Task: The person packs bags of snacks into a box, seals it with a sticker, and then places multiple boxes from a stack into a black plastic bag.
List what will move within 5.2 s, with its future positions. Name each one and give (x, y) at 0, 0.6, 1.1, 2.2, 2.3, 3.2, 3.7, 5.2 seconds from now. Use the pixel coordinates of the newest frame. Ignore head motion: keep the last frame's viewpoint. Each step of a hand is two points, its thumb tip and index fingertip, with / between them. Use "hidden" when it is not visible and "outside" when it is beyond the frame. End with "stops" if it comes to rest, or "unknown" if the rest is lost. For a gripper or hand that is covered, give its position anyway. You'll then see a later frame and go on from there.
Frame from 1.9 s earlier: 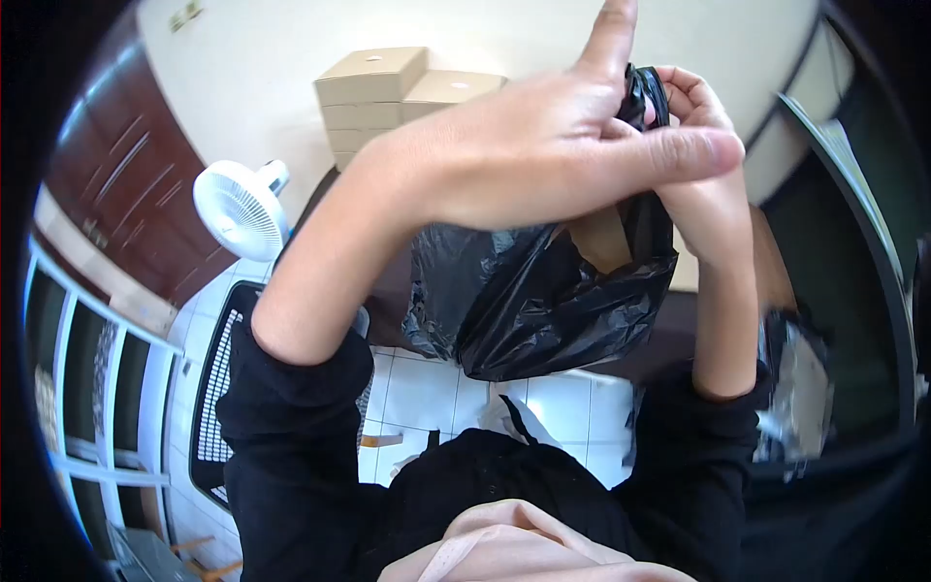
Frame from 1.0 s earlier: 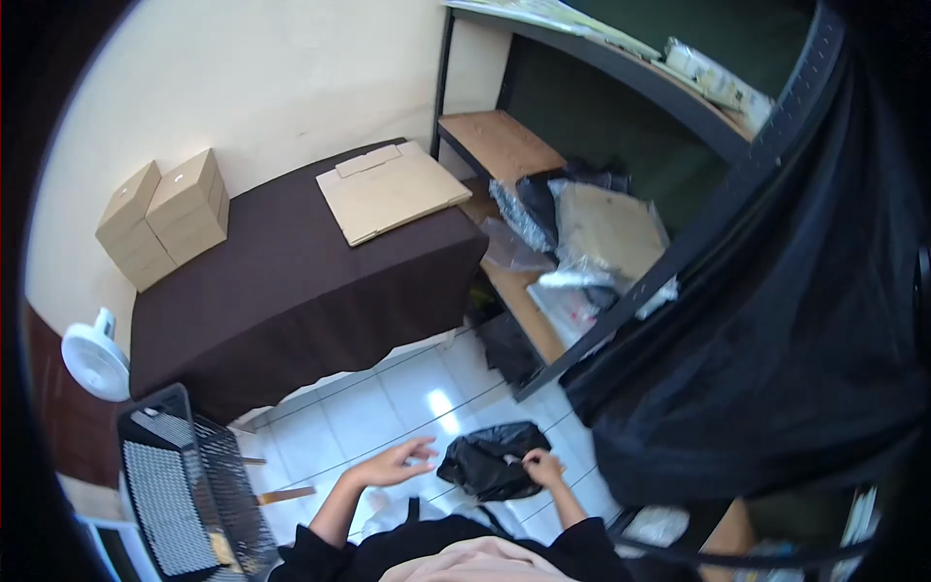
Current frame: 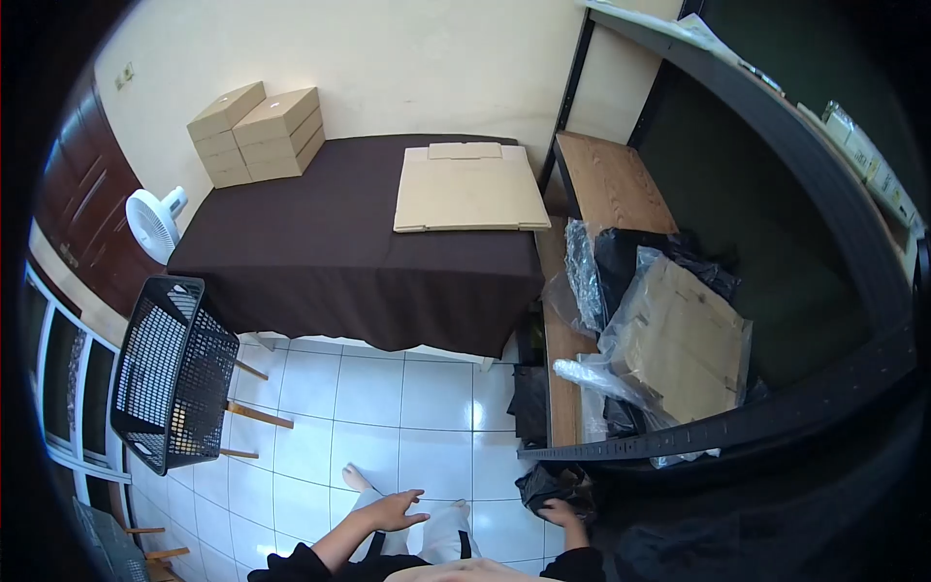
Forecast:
plastic-wrapped pack of flat cardboard: (678, 343) (678, 343) (681, 345) (691, 332) (693, 322) (607, 174) stops
pack of clear plastic bags: hidden hidden hidden hidden hidden (684, 354) (697, 338) (453, 206)
black plastic bag with handles: hidden hidden hidden hidden hidden (651, 257) (651, 257) (284, 221)
left hand: (430, 518)/(420, 492) (402, 426)/(411, 401) (601, 316)/(597, 313) (656, 317)/(652, 310) (643, 306)/(642, 296) (585, 176)/(582, 180) (608, 252)/(608, 236) (241, 253)/(228, 239)
right hand: (537, 511)/(544, 504) (563, 347)/(575, 338) (652, 381)/(641, 388) (665, 363)/(661, 365) (650, 361)/(650, 361) (641, 342)/(654, 341) (689, 357)/(688, 359) (294, 243)/(300, 231)

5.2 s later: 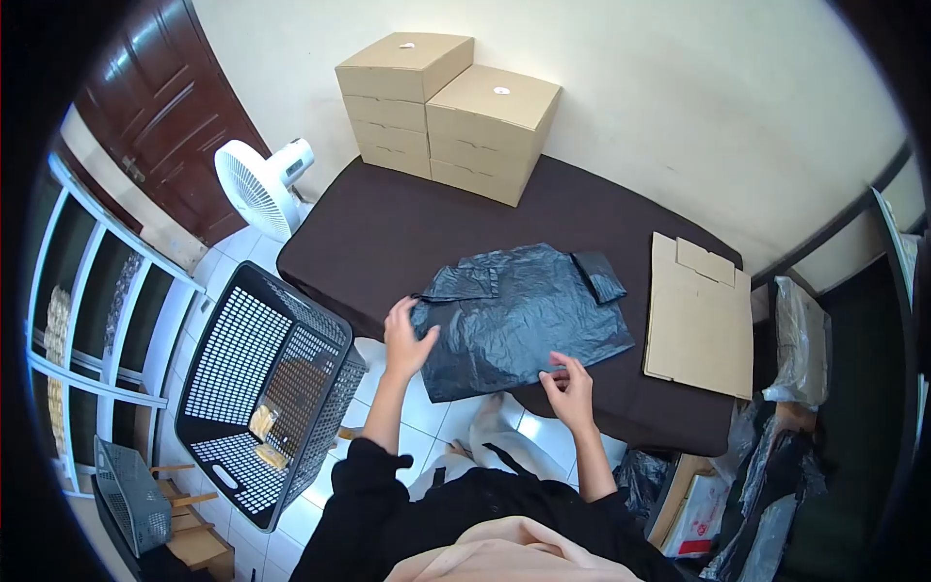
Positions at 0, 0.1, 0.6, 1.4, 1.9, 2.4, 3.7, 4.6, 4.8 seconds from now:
black plastic bag with handles: (521, 320) (518, 315) (496, 294) (489, 276) (441, 224) (420, 228) (411, 244) (436, 241) (449, 239)
left hand: (433, 330)/(410, 301) (443, 310)/(426, 281) (487, 376)/(514, 372) (485, 277)/(491, 269) (394, 226)/(397, 221) (328, 212)/(341, 212) (312, 298)/(320, 292) (440, 267)/(449, 245) (453, 311)/(457, 275)
right hand: (542, 374)/(551, 355) (540, 357)/(548, 339) (565, 272)/(537, 275) (497, 266)/(503, 269) (489, 222)/(490, 220) (534, 254)/(534, 246) (483, 206)/(472, 183) (464, 271)/(452, 267) (481, 263)/(458, 225)

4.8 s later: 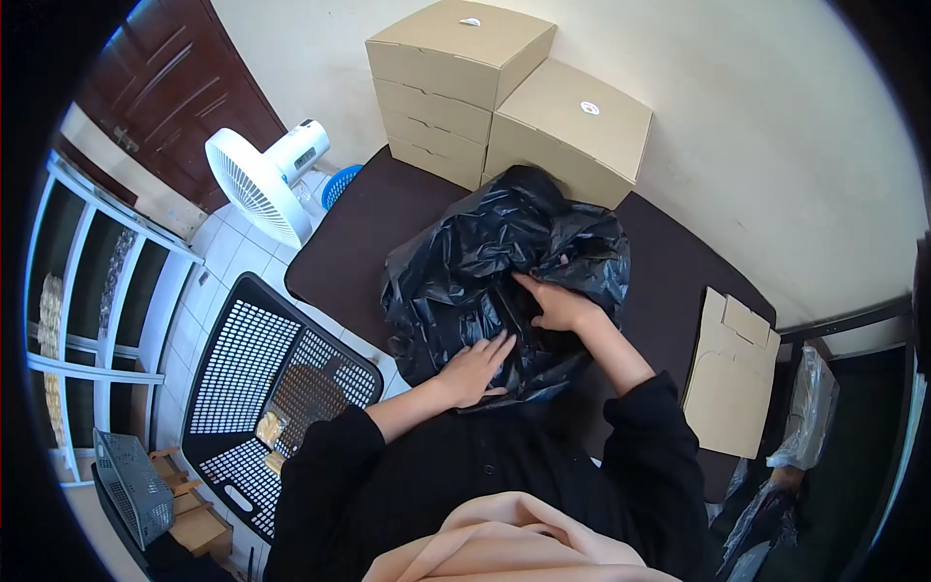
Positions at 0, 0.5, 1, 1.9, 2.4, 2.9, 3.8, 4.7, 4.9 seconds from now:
black plastic bag with handles: (505, 291) (499, 297) (507, 283) (505, 286) (499, 286) (500, 286) (519, 285) (526, 267) (530, 269)
left hand: (506, 383)/(513, 342) (512, 353)/(506, 346) (484, 313)/(497, 290) (460, 339)/(471, 274) (474, 360)/(500, 347) (460, 333)/(478, 265) (452, 342)/(500, 285) (528, 339)/(538, 301) (558, 335)/(569, 307)
right hand: (538, 324)/(515, 272) (543, 294)/(522, 261) (544, 305)/(531, 270) (549, 327)/(539, 289) (529, 328)/(525, 276) (536, 344)/(534, 280) (569, 337)/(570, 274) (556, 260)/(559, 242) (641, 177)/(641, 185)

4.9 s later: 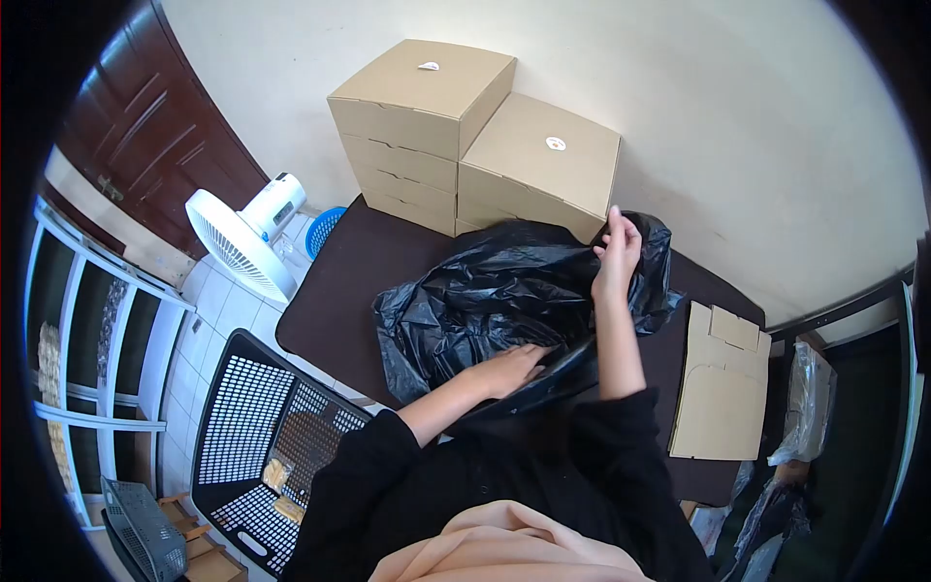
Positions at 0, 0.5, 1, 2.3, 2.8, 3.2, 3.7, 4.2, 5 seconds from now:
black plastic bag with handles: (509, 313) (507, 340) (443, 358) (536, 336) (543, 345) (545, 344) (516, 333) (515, 333) (442, 319)
cardboard box with round sticker: (543, 157) (543, 169) (566, 322) (532, 329) (531, 328) (531, 328) (531, 328) (531, 328) hidden
cardboard box with round sticker: (527, 212) (527, 212) (527, 212) (527, 212) (527, 212) (527, 212) (531, 182) (549, 183) (546, 329)
left hand: (542, 375)/(551, 345) (560, 436)/(589, 419) (548, 439)/(582, 425) (514, 447)/(518, 430) (539, 436)/(542, 397) (532, 443)/(536, 393) (511, 430)/(497, 384) (519, 426)/(516, 393) (462, 340)/(463, 327)
right hand: (611, 212)/(613, 217) (593, 187)/(592, 202) (670, 306)/(641, 306) (591, 363)/(600, 349) (583, 415)/(610, 373) (587, 373)/(590, 351) (573, 204)/(585, 223) (600, 198)/(591, 210) (610, 358)/(600, 353)

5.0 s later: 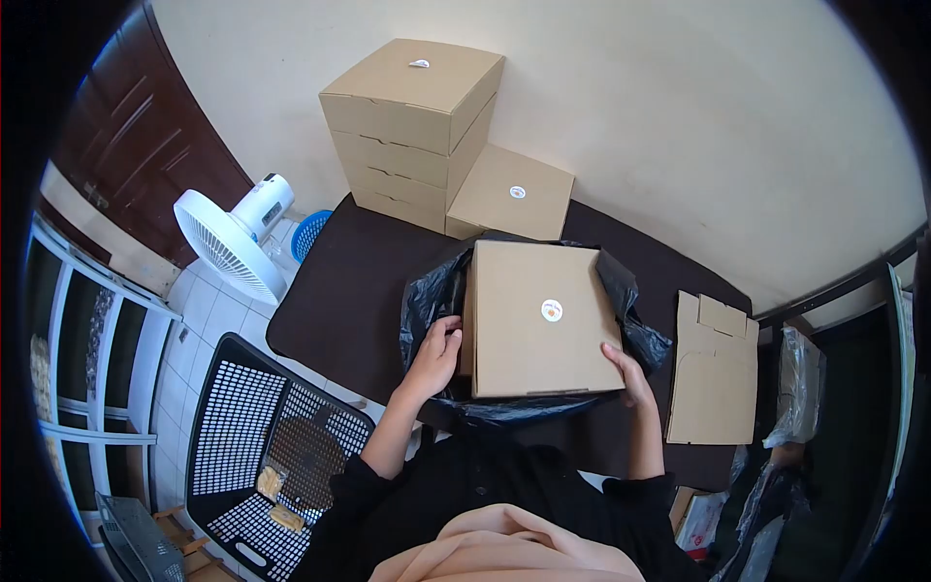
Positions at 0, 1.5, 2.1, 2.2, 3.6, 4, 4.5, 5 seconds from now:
black plastic bag with handles: (439, 313) (439, 313) (439, 313) (439, 313) (439, 313) (439, 313) (439, 313) (522, 386)
cardboard box with round sticker: (541, 319) (530, 301) (530, 301) (530, 301) hidden hidden hidden hidden
cardboard box with round sticker: (511, 199) (508, 199) (507, 194) (509, 195) (545, 278) (556, 296) (591, 292) (591, 292)
left hand: (458, 333)/(458, 321) (480, 362)/(458, 325) (480, 363)/(458, 325) unknown
right hand: (605, 346)/(593, 342) (545, 202)/(547, 220) (551, 186)/(550, 212) (551, 186)/(547, 213) (635, 291)/(607, 288) (626, 309)/(613, 294) (648, 282)/(642, 264) (635, 259)/(630, 223)

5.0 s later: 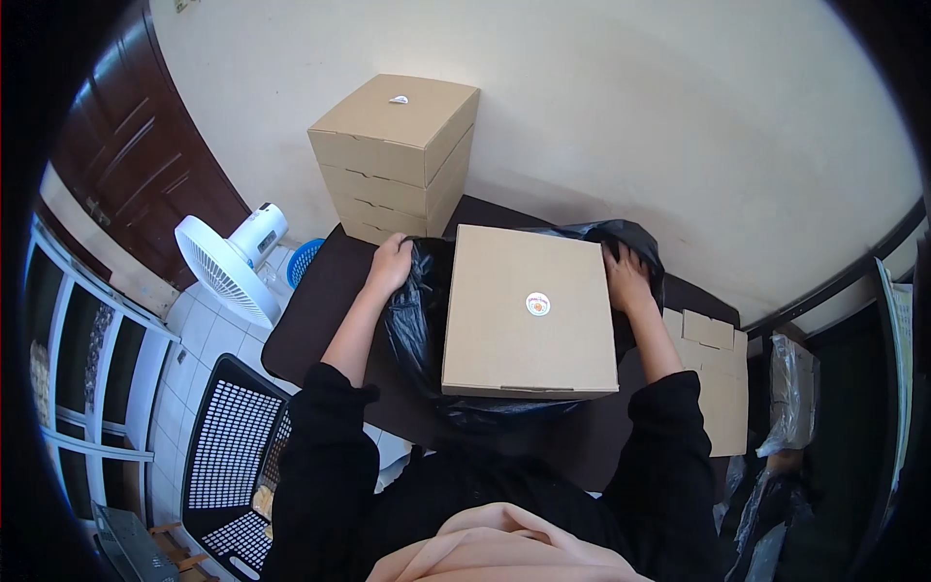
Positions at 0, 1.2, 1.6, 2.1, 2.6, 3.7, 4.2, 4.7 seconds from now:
black plastic bag with handles: (502, 404) (676, 503) outside outside outside outside outside outside
cardboard box with round sticker: (529, 311) (529, 311) (611, 442) outside hidden hidden hidden hidden
left hand: (408, 243)/(407, 240) (378, 148)/(441, 140) (659, 493)/(691, 378) outside outside outside outside outside
right hand: (610, 278)/(605, 244) (829, 296)/(810, 283) (791, 449)/(776, 427) outside outside outside outside outside

